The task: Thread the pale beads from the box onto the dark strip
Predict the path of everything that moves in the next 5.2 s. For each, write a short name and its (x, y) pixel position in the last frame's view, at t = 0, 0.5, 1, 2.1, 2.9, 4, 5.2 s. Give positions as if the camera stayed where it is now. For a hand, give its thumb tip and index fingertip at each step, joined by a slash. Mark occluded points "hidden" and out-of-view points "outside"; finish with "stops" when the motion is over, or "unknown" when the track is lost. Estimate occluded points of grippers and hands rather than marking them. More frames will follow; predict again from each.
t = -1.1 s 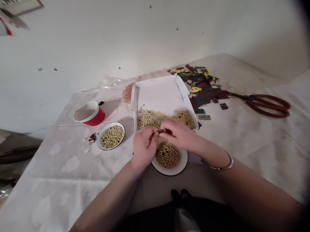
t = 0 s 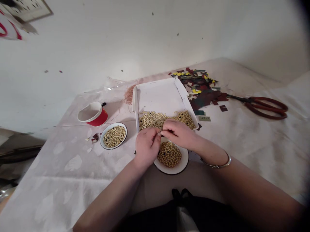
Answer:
right hand: (162, 132)/(168, 135) (162, 139)/(167, 137) (176, 119)/(175, 110) (180, 115)/(174, 110) (187, 112)/(180, 110) (183, 118)/(178, 120) (181, 120)/(178, 120)

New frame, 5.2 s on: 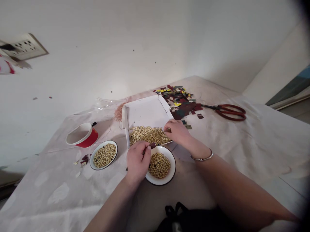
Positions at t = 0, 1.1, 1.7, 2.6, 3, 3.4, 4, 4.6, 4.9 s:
right hand: (167, 132)/(165, 131) (167, 132)/(166, 132) (167, 133)/(166, 133) (153, 147)/(152, 149) (152, 147)/(151, 146) (155, 148)/(152, 146) (159, 139)/(158, 142) (160, 141)/(159, 144) (160, 141)/(159, 143)

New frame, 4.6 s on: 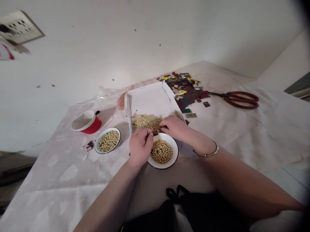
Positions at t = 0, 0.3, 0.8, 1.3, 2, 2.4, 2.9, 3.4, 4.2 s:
right hand: (162, 128)/(161, 131) (162, 129)/(161, 131) (162, 128)/(162, 131) (165, 130)/(163, 134) (164, 131)/(162, 135) (169, 131)/(168, 134) (169, 123)/(168, 125) stops

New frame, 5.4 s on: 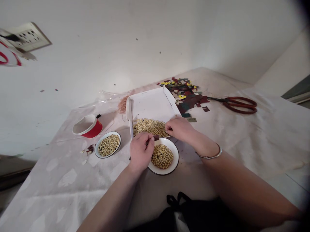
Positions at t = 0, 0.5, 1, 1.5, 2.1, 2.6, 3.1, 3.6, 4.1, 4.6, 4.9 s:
right hand: (168, 130)/(169, 132) (167, 129)/(167, 131) (155, 132)/(153, 131) (153, 139)/(148, 136) (153, 141)/(157, 140) (154, 141)/(158, 141) (158, 142)/(160, 143) (156, 142)/(160, 142) (153, 141)/(160, 141) (155, 140)/(160, 140) (155, 144)/(160, 142)

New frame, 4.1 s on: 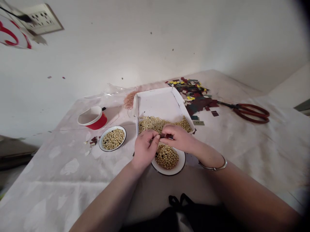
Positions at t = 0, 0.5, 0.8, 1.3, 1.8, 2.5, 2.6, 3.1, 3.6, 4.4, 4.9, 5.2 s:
right hand: (160, 139)/(167, 140) (162, 139)/(167, 140) (162, 142)/(167, 141) (168, 130)/(167, 129) (170, 132)/(167, 134) (163, 137)/(159, 134) (162, 136)/(160, 133) (161, 136)/(166, 138) (162, 137)/(166, 139) (164, 134)/(166, 136) (169, 133)/(169, 135) (169, 133)/(171, 138)

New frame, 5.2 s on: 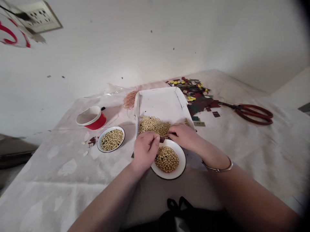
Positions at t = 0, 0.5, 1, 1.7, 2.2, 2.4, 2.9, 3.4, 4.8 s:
right hand: (168, 134)/(171, 139) (171, 137)/(170, 140) (171, 137)/(169, 140) (171, 139)/(168, 142) (172, 135)/(171, 136) (169, 137)/(168, 138) (163, 142)/(165, 140) (163, 142)/(165, 141) (169, 136)/(170, 139)

